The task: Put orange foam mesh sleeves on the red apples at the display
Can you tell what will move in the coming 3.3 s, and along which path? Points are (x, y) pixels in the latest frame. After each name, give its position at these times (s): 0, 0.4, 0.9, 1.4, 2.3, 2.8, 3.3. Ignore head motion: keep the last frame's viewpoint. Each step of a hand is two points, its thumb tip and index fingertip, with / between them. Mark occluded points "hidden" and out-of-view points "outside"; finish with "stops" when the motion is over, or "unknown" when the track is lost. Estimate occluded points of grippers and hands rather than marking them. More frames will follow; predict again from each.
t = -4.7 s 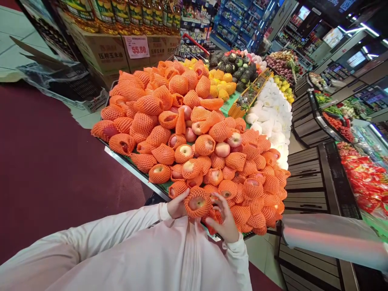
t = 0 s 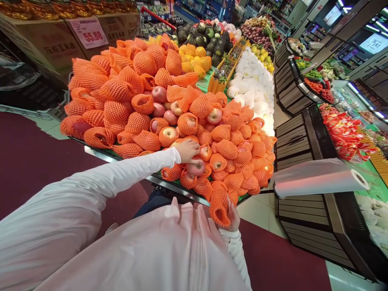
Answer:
red apple: (196, 167) (196, 167) (201, 163) (201, 170) (202, 168) (199, 160) (199, 159)
orange foam mesh sleeve: (220, 208) (222, 209) (224, 207) (218, 199) (215, 200) (213, 193) (209, 186)
left hand: (201, 164)/(198, 155) (205, 156)/(201, 155) (206, 170)/(206, 156) (205, 179)/(204, 165) (205, 179)/(202, 159) (212, 178)/(213, 166) (206, 184)/(200, 185)

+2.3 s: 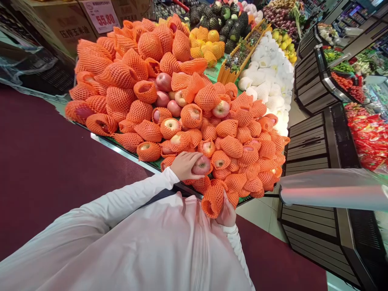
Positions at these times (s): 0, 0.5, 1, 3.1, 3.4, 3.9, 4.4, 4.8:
red apple: (201, 166) (198, 157) (199, 156) (206, 170) (206, 168) (202, 171) (206, 178) (214, 173)
orange foam mesh sleeve: (213, 200) (211, 193) (207, 186) (205, 171) (206, 171) (201, 172) (205, 178) (214, 174)
left hand: (204, 177)/(204, 156) (211, 178)/(214, 164) (203, 184)/(197, 183) (201, 153)/(209, 158) (199, 157)/(209, 162) (194, 156)/(207, 164) (199, 160)/(207, 165) (204, 160)/(218, 167)

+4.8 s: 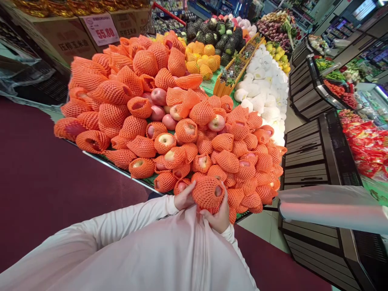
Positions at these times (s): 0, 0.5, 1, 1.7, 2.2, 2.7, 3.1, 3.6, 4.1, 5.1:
red apple: (209, 195) (208, 208) (195, 212) (181, 199) (131, 178) (177, 138) (176, 118) stops
orange foam mesh sleeve: (209, 195) (208, 205) (196, 207) (185, 197) (151, 184) (196, 147) (195, 140) stops
orange foam mesh sleeve: (189, 103) (189, 103) (189, 103) (189, 103) (189, 103) (189, 103) (189, 103) (185, 100) (137, 98) (118, 99)
left hand: (198, 180)/(213, 186) (196, 204)/(208, 203) (187, 207)/(195, 203) (178, 196)/(185, 192) (152, 185)/(164, 186) (132, 163)/(150, 167) (134, 129)/(151, 129) (166, 101)/(179, 105) (114, 104)/(113, 90) (97, 96)/(87, 92)
right hand: (203, 212)/(223, 184) (212, 220)/(216, 199) (202, 219)/(205, 217) (198, 211)/(196, 202) (148, 202)/(170, 173) (193, 154)/(211, 145) (195, 157)/(214, 146) (200, 141)/(211, 130) (213, 131)/(223, 115) (137, 146)/(142, 123)

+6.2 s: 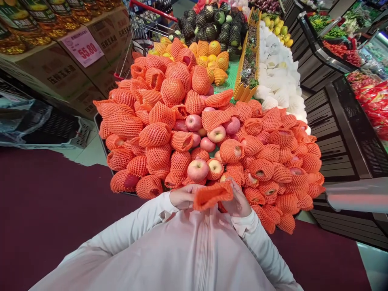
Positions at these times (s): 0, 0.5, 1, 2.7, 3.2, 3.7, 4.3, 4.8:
orange foam mesh sleeve: (213, 195) (198, 186) (197, 172) (215, 195) (208, 188) (205, 192) stops
red apple: (198, 171) (198, 171) (196, 170) (212, 193) (211, 190) (207, 194) stops
left hand: (200, 197)/(212, 191) (196, 172)/(192, 173) (190, 160)/(184, 165) (201, 186)/(201, 180) (200, 189)/(209, 184) (191, 191)/(206, 181) (202, 193)/(206, 183) (204, 179)/(206, 173)

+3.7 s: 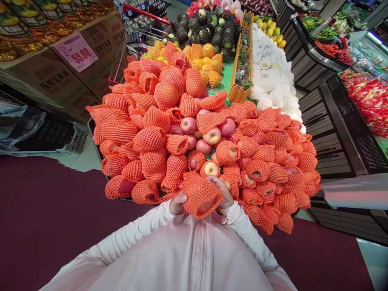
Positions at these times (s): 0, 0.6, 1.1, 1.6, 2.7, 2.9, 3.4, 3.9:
orange foam mesh sleeve: (201, 196) (201, 196) (203, 197) (204, 200) (259, 163) (250, 165) (258, 175) (258, 175)
red apple: (202, 197) (201, 197) (203, 198) (204, 203) (258, 164) (249, 166) (257, 175) (257, 175)
left hand: (186, 196)/(202, 184) (197, 196)/(202, 186) (200, 182)/(202, 176) (200, 184)/(204, 178) (203, 196)/(208, 175) (202, 194)/(208, 178) (202, 193)/(208, 179) (199, 192)/(205, 180)
right hand: (209, 180)/(204, 181) (204, 208)/(204, 179) (203, 208)/(210, 182) (201, 219)/(209, 181) (241, 168)/(256, 155) (229, 173)/(233, 160) (220, 160)/(220, 140) (218, 161)/(222, 140)

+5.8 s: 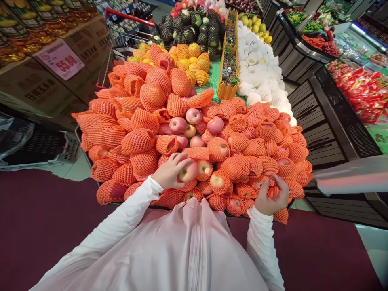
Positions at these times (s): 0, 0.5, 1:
orange foam mesh sleeve: (196, 154) (181, 145) (218, 184)
left hand: (186, 180)/(194, 159) (182, 179)/(181, 152) (198, 208)/(210, 194)
right hand: (267, 180)/(273, 175) (207, 193)/(203, 187) (220, 186)/(204, 177)

